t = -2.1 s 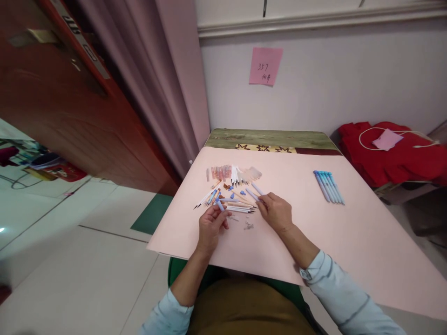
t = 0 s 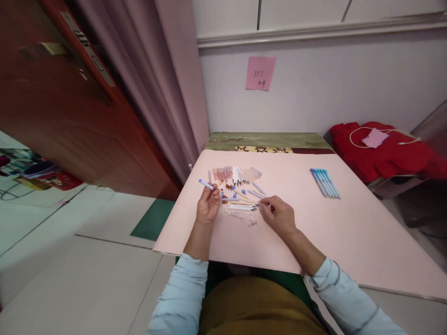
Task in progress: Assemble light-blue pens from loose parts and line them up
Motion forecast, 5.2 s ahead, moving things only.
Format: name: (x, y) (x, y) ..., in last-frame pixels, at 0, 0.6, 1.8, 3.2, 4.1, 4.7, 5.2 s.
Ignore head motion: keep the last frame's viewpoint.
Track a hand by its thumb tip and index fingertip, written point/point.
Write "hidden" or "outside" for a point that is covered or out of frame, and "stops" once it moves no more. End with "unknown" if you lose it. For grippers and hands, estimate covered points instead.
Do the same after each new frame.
light-blue pen barrel with blue end: (207, 185) (216, 188) (219, 189) (228, 193) (217, 190) stops
left hand: (210, 184)/(211, 184) (220, 190)/(220, 188) (222, 192)/(222, 189) (234, 198)/(234, 195) (219, 191)/(219, 189) stops
right hand: (264, 204)/(261, 203) (243, 217)/(243, 219) (250, 212)/(248, 212) (237, 199)/(237, 199) (240, 211)/(238, 212) (238, 210)/(238, 212) (241, 208)/(240, 209)

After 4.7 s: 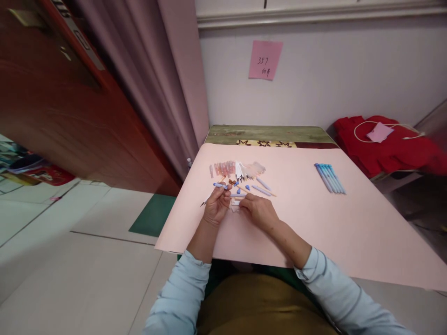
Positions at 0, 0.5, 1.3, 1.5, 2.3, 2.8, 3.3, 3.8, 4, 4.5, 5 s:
light-blue pen barrel with blue end: (221, 185) (222, 186) (230, 191) (231, 191) (224, 187) (229, 189) (225, 187) (222, 185) (223, 185) (218, 184) (222, 185)
left hand: (224, 187)/(224, 185) (225, 188)/(225, 185) (236, 195)/(236, 192) (237, 195)/(237, 193) (226, 188)/(227, 186) (233, 192)/(233, 189) (229, 189)/(228, 187) (225, 187)/(225, 184) (225, 187)/(225, 184) (222, 186)/(222, 184) (226, 187)/(227, 185)
right hand: (243, 206)/(243, 208) (246, 204)/(245, 206) (240, 197)/(240, 199) (238, 197)/(240, 199) (266, 185)/(263, 195) (241, 206)/(235, 198) (276, 190)/(276, 193) (278, 191)/(276, 193) (276, 192)/(273, 193) (267, 198)/(264, 198) (268, 198)/(267, 199)

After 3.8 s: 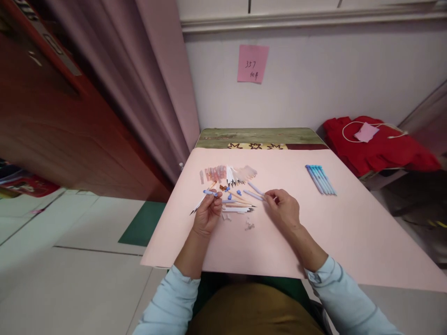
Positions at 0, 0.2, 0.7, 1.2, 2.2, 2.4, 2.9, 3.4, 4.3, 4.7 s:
light-blue pen body with refill: (254, 195) (254, 195) (254, 195) (254, 195) (254, 195) (254, 195) (251, 193) (256, 197) (252, 207) (250, 205)
right hand: (268, 196)/(267, 198) (267, 198)/(264, 199) (258, 204)/(255, 204) (259, 204)/(258, 205) (252, 200)/(251, 202) (261, 197)/(261, 200) (258, 196)/(259, 199) (264, 203)/(266, 205) (259, 213)/(256, 210) (258, 212)/(256, 209)

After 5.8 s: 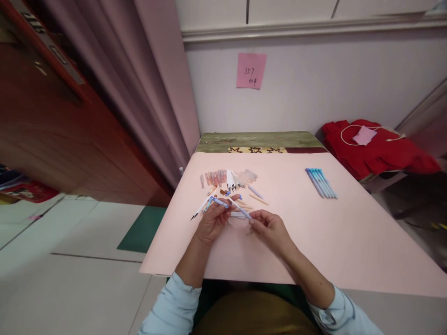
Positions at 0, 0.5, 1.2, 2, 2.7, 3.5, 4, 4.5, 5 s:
light-blue pen barrel with blue end: (220, 202) (226, 192) (236, 183) (228, 183) (220, 186) (211, 190) (223, 189) (227, 190) (237, 194)
light-blue pen body with refill: (244, 212) (257, 200) (269, 193) (260, 190) (265, 205) (260, 202) (260, 202) (260, 202) hidden
tiny metal spring: hidden hidden hidden hidden hidden hidden (249, 221) (250, 213) (241, 194)
left hand: (226, 207)/(227, 203) (230, 192)/(231, 191) (245, 184)/(247, 184) (227, 184)/(229, 183) (219, 186)/(222, 187) (210, 190)/(213, 191) (222, 188)/(225, 190) (225, 190)/(229, 190) (236, 192)/(237, 199)
right hand: (249, 221)/(248, 220) (262, 206)/(261, 206) (271, 196)/(267, 194) (268, 195)/(264, 195) (269, 208)/(267, 206) (252, 220)/(250, 222) (252, 221)/(251, 223) (254, 215)/(253, 217) (245, 194)/(241, 194)

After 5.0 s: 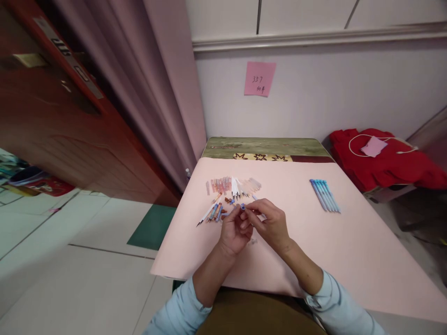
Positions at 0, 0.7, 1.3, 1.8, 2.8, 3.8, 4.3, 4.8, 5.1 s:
light-blue pen barrel with blue end: (242, 207) (245, 209) (232, 202) (237, 206) (238, 205) (240, 204) (243, 204) (247, 199) (251, 194)
light-blue pen body with refill: hidden hidden (266, 215) (261, 219) (261, 216) (255, 216) (257, 217) (258, 213) (263, 206)
left hand: (241, 205)/(242, 212) (245, 208)/(246, 214) (230, 202)/(232, 204) (235, 204)/(237, 208) (244, 205)/(245, 210) (247, 205)/(247, 207) (248, 205)/(250, 207) (252, 202)/(254, 205) (258, 196)/(257, 199)
right hand: (250, 210)/(246, 209) (255, 212)/(248, 208) (271, 220)/(270, 219) (265, 221)/(263, 220) (263, 218)/(264, 217) (260, 218)/(257, 227) (262, 217)/(258, 229) (262, 211)/(257, 222) (260, 207)/(260, 209)

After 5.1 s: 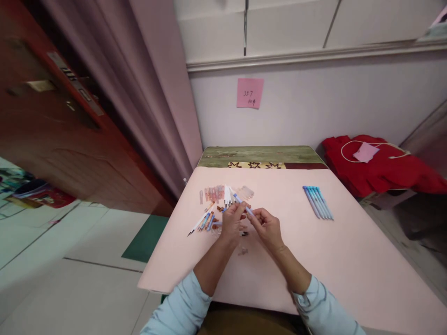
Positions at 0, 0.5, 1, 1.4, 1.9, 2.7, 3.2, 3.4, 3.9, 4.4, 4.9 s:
light-blue pen barrel with blue end: (240, 202) (251, 199) (246, 204) (259, 200) (252, 205) (245, 209) (241, 218) (241, 218) (238, 221) (237, 218) (277, 192)
light-blue pen body with refill: (251, 214) (260, 212) (254, 217) (264, 211) (260, 216) (256, 217) (253, 223) (253, 223) (249, 229) (247, 228) (282, 203)
small blue pen cap: hidden hidden hidden (228, 221) (224, 221) (227, 212) (227, 214) (227, 215) (229, 217) (229, 212) (275, 182)
left hand: (247, 204)/(248, 207) (260, 202)/(261, 208) (255, 208)/(255, 213) (208, 208)/(207, 207) (222, 219)/(223, 222) (228, 211)/(225, 212) (229, 214)/(226, 210) (230, 214)/(226, 210) (228, 212)/(226, 207) (229, 214)/(221, 200) (188, 225)/(166, 216)
right hand: (249, 216)/(251, 217) (260, 213)/(255, 215) (253, 221)/(250, 222) (264, 212)/(263, 213) (259, 217)/(259, 217) (256, 219)/(254, 218) (253, 223)/(251, 222) (252, 223)/(251, 223) (245, 231)/(247, 230) (247, 229)/(246, 227) (283, 206)/(283, 203)

